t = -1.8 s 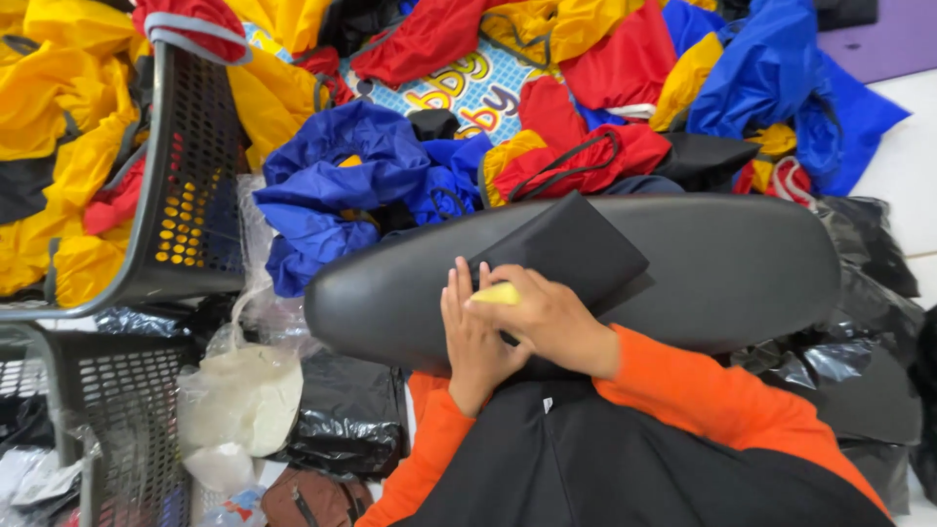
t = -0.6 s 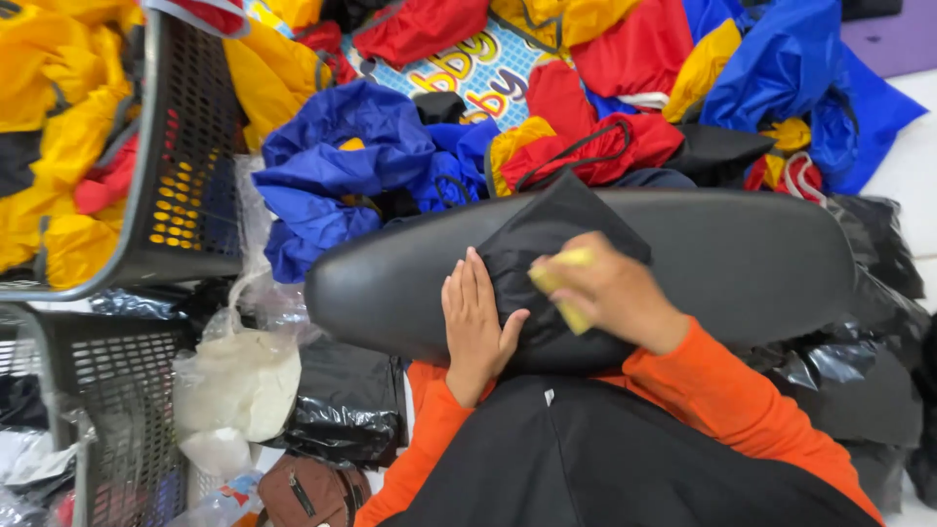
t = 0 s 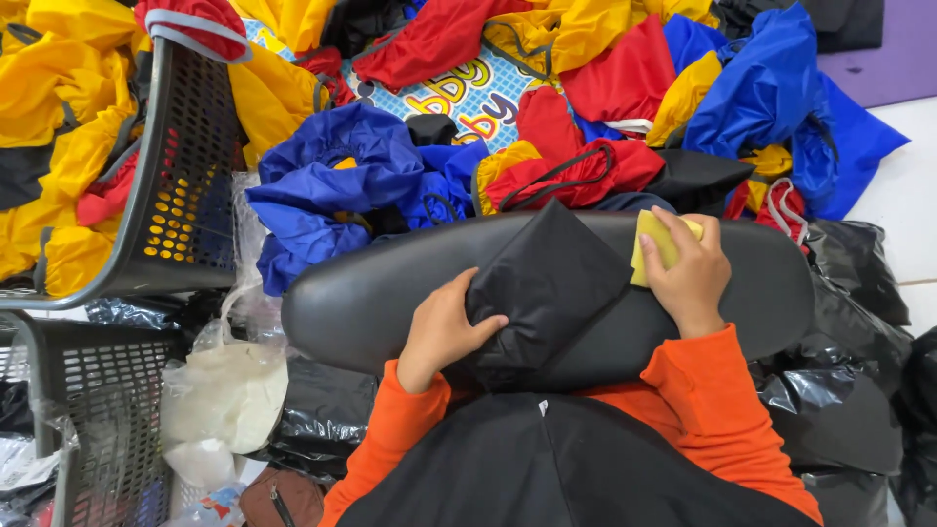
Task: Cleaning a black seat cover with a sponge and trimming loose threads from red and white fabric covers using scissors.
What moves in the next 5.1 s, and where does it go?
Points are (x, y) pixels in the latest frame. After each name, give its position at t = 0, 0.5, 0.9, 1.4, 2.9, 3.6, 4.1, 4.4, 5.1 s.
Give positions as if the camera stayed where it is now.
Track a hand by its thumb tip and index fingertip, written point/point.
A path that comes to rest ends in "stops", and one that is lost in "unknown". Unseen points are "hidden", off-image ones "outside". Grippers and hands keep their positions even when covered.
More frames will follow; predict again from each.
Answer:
yellow sponge: (659, 246) (680, 238) (716, 220) (606, 263) (685, 271) stops
folded black fabric cover: (545, 284) (580, 279) (552, 295) (549, 309) (535, 328) (502, 311) (502, 314) (494, 318) (488, 324)
left hand: (506, 322)/(469, 269) (492, 296)/(502, 313) (551, 370)/(523, 313) (526, 328)/(514, 326) (500, 357)/(531, 337) (535, 340)/(524, 291) (523, 334)/(502, 280) (510, 338)/(475, 278) (273, 305)/(265, 292)
right hand: (646, 237)/(654, 210) (661, 240)/(658, 209) (713, 211)/(737, 183) (600, 258)/(620, 243) (569, 356)/(552, 308) (534, 271)/(546, 297) (484, 306)/(472, 267) (486, 301)/(479, 258) (485, 308)/(478, 266)

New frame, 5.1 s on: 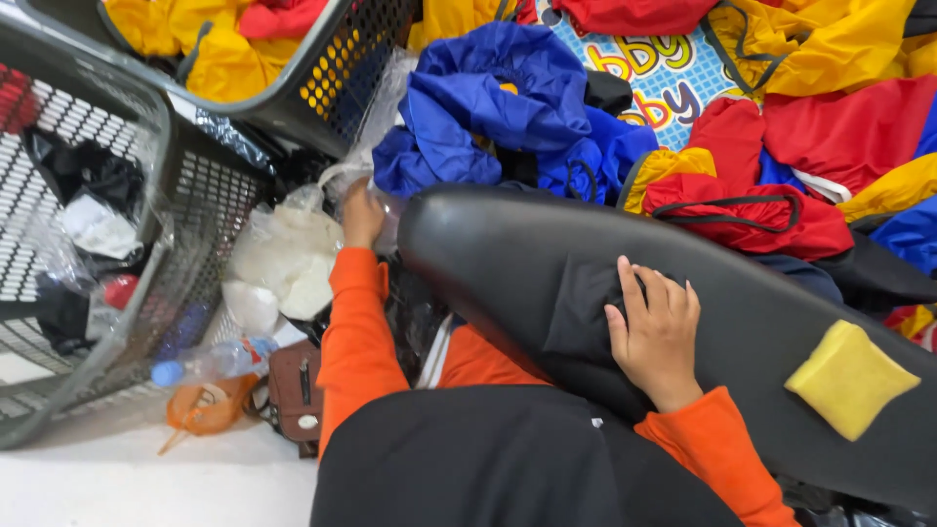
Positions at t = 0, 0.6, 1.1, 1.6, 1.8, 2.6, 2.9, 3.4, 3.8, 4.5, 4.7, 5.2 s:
folded black fabric cover: (600, 322) (599, 322) (587, 350) (590, 353) (683, 354) (738, 347) (722, 352) (701, 348) (665, 348) (685, 333) (705, 329) (719, 327)
clear plastic bag: hidden (371, 203) (347, 176) (572, 239) (583, 259) (534, 179) (561, 195) (560, 189) (595, 233) (575, 252) (602, 243) (616, 242)
left hand: (373, 195)/(371, 179) (364, 203)/(359, 207) (329, 192)/(331, 195) (503, 290)/(499, 267) (495, 298)/(511, 265) (532, 284)/(518, 245) (574, 291)/(563, 256) (574, 269)/(566, 269) (619, 332)/(614, 333) (631, 347)/(628, 348) (631, 347)/(629, 349) (625, 354)/(637, 348)
right hand: (606, 306)/(618, 261) (607, 314)/(626, 277) (597, 338)/(614, 318) (605, 353)/(635, 296) (700, 346)/(747, 298) (746, 335)/(824, 296) (737, 333)/(805, 297) (720, 335)/(776, 297) (703, 330)/(730, 294) (709, 331)/(764, 305) (728, 330)/(783, 312) (730, 337)/(789, 317)

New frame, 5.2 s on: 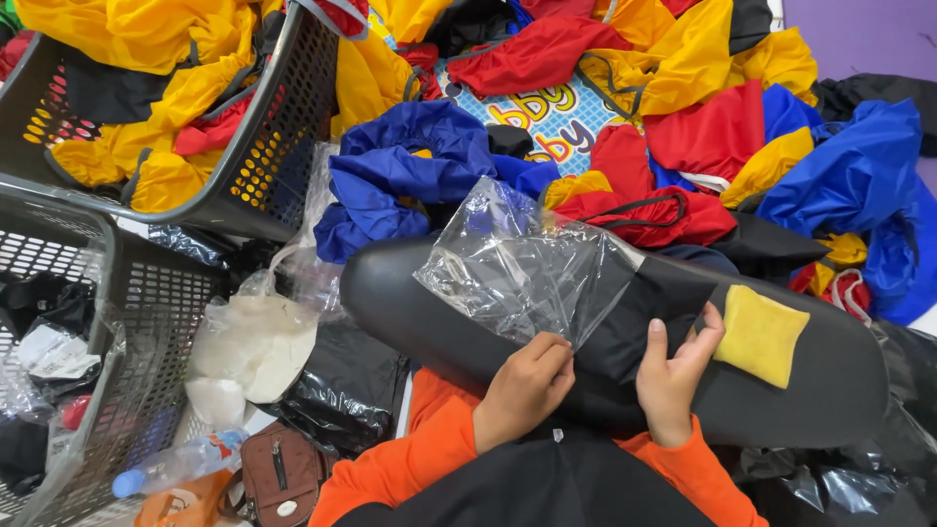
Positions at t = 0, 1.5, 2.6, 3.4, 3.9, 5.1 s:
folded black fabric cover: (644, 322) (592, 340) (606, 323) (615, 333) (596, 328) (550, 286)
clear plastic bag: (530, 266) (538, 234) (541, 239) (546, 270) (504, 292) (536, 275)
left hand: (564, 364)/(571, 356) (577, 347)/(568, 312) (529, 324)/(528, 322) (573, 361)/(580, 357) (623, 321)/(618, 269) (611, 393)/(617, 323)
right hand: (656, 329)/(696, 299) (593, 338)/(620, 299) (617, 317)/(649, 293) (623, 315)/(655, 304) (611, 347)/(620, 320) (588, 337)/(576, 335)

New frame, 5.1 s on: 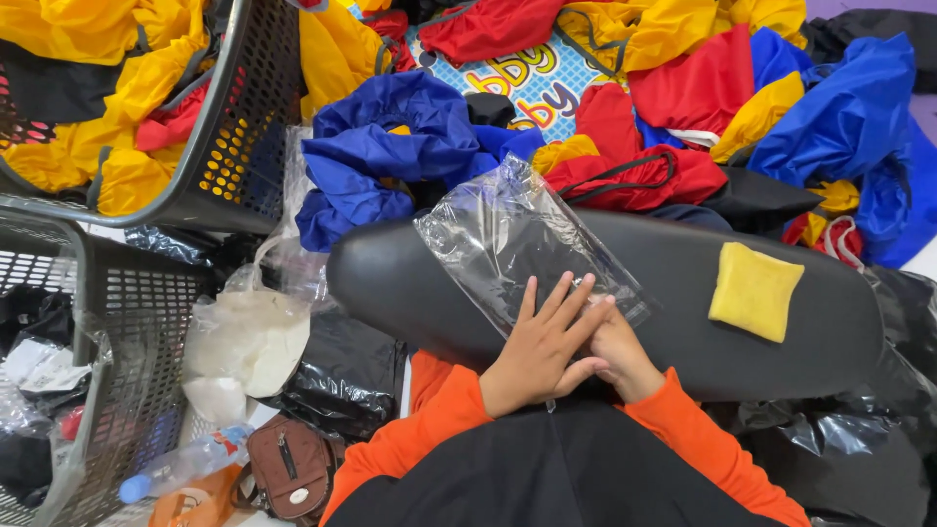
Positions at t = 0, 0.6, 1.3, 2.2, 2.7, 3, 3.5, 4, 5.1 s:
folded black fabric cover: (542, 266) (539, 262) (524, 255) (526, 254) (527, 266) (533, 279) (533, 285) (529, 308) (529, 303)
clear plastic bag: (527, 256) (527, 255) (526, 255) (539, 268) (543, 297) (546, 319) (544, 326) (532, 312) (529, 300)
left hand: (609, 370)/(611, 300) (605, 338)/(597, 269) (573, 318)/(578, 249) (511, 336)/(531, 321) (492, 357)/(497, 345) (489, 364)/(490, 348) (485, 371)/(492, 355) (476, 357)/(485, 358) (502, 328)/(463, 287)
right hand: (583, 315)/(571, 313) (654, 289)/(579, 275) (633, 265)/(562, 250) (696, 318)/(700, 295) (654, 334)/(651, 291) (636, 340)/(630, 324) (627, 346)/(599, 339) (623, 345)/(601, 321) (505, 342)/(491, 291)

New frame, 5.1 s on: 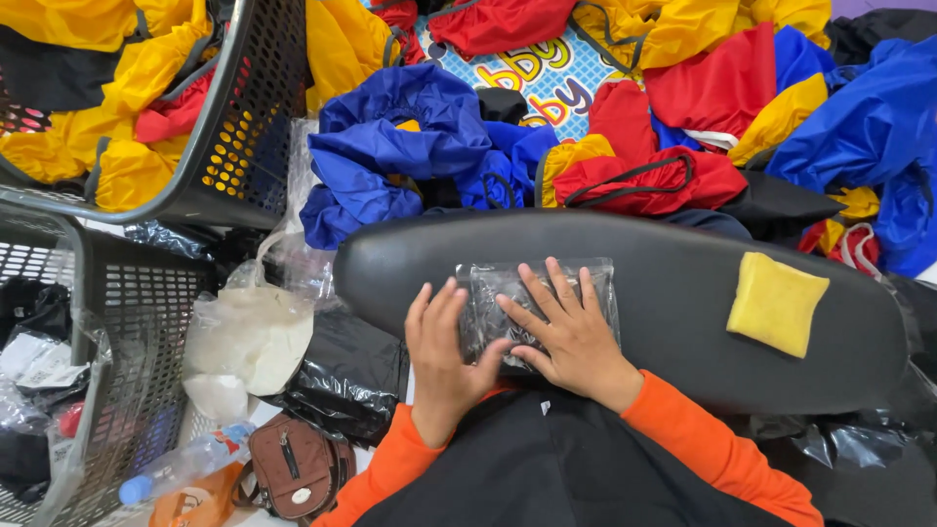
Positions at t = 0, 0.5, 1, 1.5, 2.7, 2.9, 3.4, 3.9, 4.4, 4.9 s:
folded black fabric cover: (539, 310) (538, 313) (536, 312) (536, 309) (521, 327) (518, 325) (520, 326) (522, 330) (538, 340) (563, 345)
clear plastic bag: (539, 307) (538, 310) (536, 310) (536, 306) (520, 324) (517, 322) (520, 323) (522, 327) (537, 337) (562, 341)
black plastic mailer bag: (348, 366) (348, 366) (348, 366) (348, 366) (348, 366) (348, 366) (326, 368) (291, 332) (436, 295) (363, 324)
left hand: (512, 337)/(472, 293) (568, 356)/(563, 283) (564, 352)/(555, 278) (560, 342)/(552, 278) (401, 364)/(383, 333) (390, 363)/(372, 341) (366, 355)/(355, 347) (278, 305)/(277, 302) (525, 341)/(510, 294) (414, 317)/(367, 283)
right hand: (512, 349)/(499, 296) (517, 342)/(511, 296) (520, 343)/(512, 299) (522, 340)/(508, 303) (528, 312)/(527, 268) (526, 313)/(531, 267) (529, 310)/(533, 270) (531, 312)/(536, 273) (530, 314)/(537, 273) (567, 330)/(581, 293)

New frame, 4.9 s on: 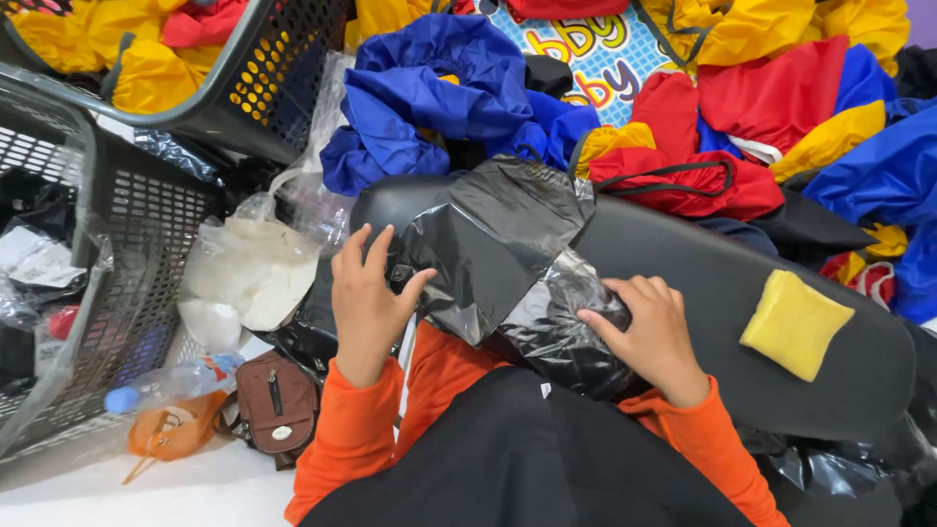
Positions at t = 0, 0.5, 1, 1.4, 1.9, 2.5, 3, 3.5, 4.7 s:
folded black fabric cover: (574, 329) (647, 309) (629, 312) (624, 319) (659, 322) (643, 336) (632, 357) (625, 347) hidden
clear plastic bag: (574, 325) (647, 301) (629, 305) (624, 312) (660, 316) (643, 333) (632, 357) (625, 347) (567, 329)
black plastic mailer bag: (490, 242) (460, 258) (432, 241) (455, 246) (530, 259) (561, 235) (598, 228) (599, 219) (552, 217)
left hand: (432, 274)/(390, 230) (378, 293)/(399, 252) (512, 246)/(478, 241) (492, 242)/(487, 247) (587, 282)/(582, 279) (582, 272)/(596, 267) (600, 288)/(624, 265) (575, 309)/(595, 279) (550, 324)/(549, 278)
right hand: (582, 315)/(602, 282) (677, 304)/(705, 275) (661, 304)/(692, 266) (649, 314)/(677, 274) (687, 314)/(718, 271) (676, 312)/(676, 266) (647, 312)/(628, 281) (667, 348)/(692, 309) (581, 288)/(578, 291)

